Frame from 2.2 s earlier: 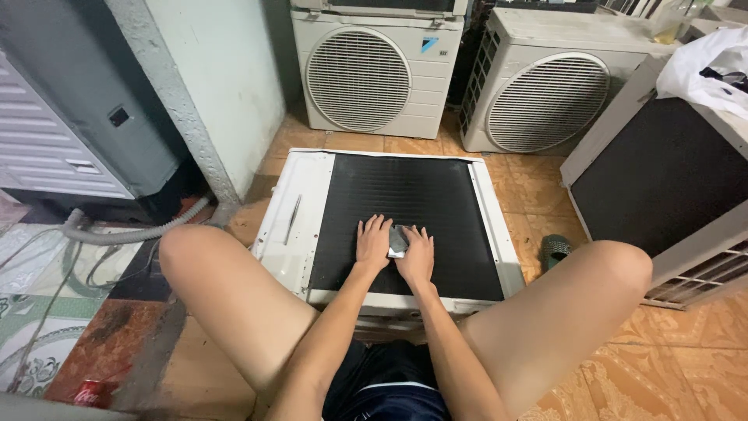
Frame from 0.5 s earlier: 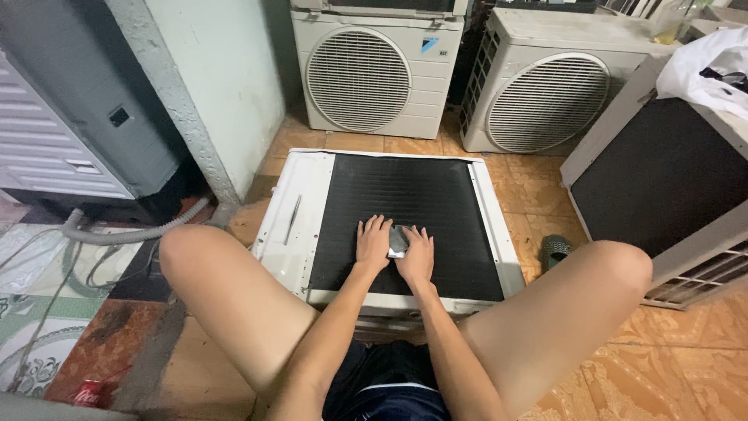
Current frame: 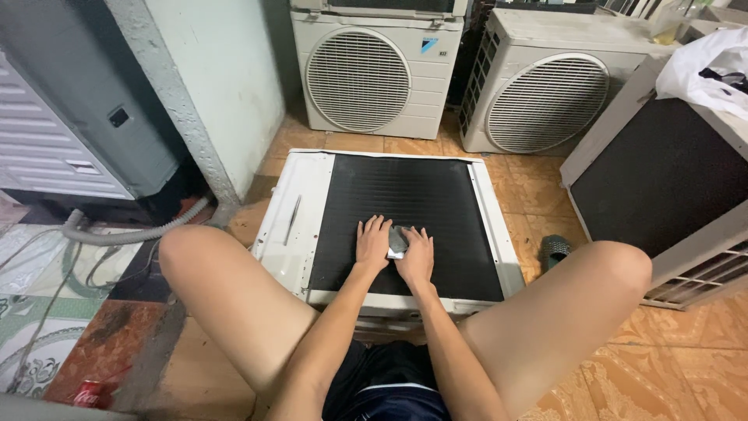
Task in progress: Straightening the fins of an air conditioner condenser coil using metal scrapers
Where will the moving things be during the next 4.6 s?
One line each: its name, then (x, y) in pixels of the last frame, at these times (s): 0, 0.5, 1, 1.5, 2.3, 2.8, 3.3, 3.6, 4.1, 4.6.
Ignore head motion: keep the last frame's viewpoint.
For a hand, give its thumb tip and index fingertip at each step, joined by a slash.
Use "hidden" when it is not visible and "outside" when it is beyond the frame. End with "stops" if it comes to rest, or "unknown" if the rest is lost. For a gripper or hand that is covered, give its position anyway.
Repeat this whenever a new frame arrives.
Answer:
bent metal scraper: (393, 236) (395, 234) (363, 227) (371, 226) stops
bent metal scraper: (400, 242) (416, 241) (460, 224) (438, 224) (422, 228) stops
left hand: (389, 256)/(385, 223) (387, 239)/(391, 228) (395, 223)/(394, 226) (392, 233)/(388, 248) (393, 239)/(389, 254) stops
right hand: (399, 252)/(401, 229) (413, 247)/(412, 235) (446, 217)/(447, 220) (421, 227)/(431, 225) (402, 232)/(408, 239) stops

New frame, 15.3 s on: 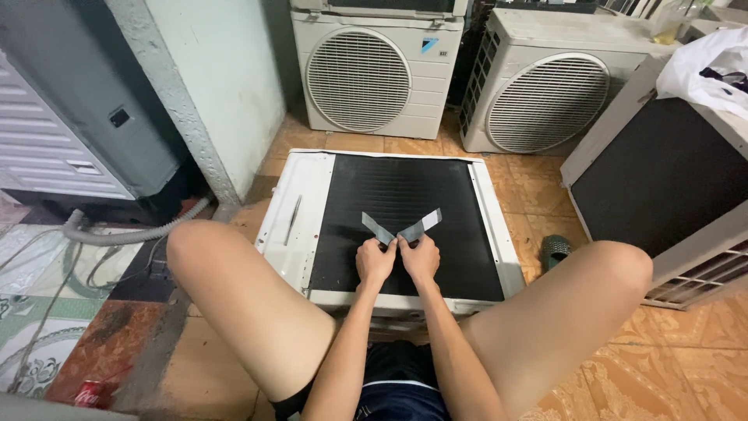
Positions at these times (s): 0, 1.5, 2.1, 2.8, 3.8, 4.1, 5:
bent metal scraper: (378, 228) (378, 228) (376, 229) (372, 229) (323, 229) (373, 221) (326, 214)
bent metal scraper: (421, 227) (420, 227) (418, 228) (415, 228) (464, 230) (389, 220) (463, 219)
left hand: (393, 242)/(388, 254) (393, 243)/(389, 252) (393, 242)/(385, 250) (388, 242)/(384, 251) (341, 223)/(343, 226) (387, 236)/(380, 239) (344, 219)/(346, 220)
right hand: (401, 238)/(407, 245) (401, 241)/(409, 246) (401, 241)/(409, 245) (397, 242)/(406, 246) (453, 222)/(450, 231) (404, 226)/(402, 233) (455, 221)/(452, 226)

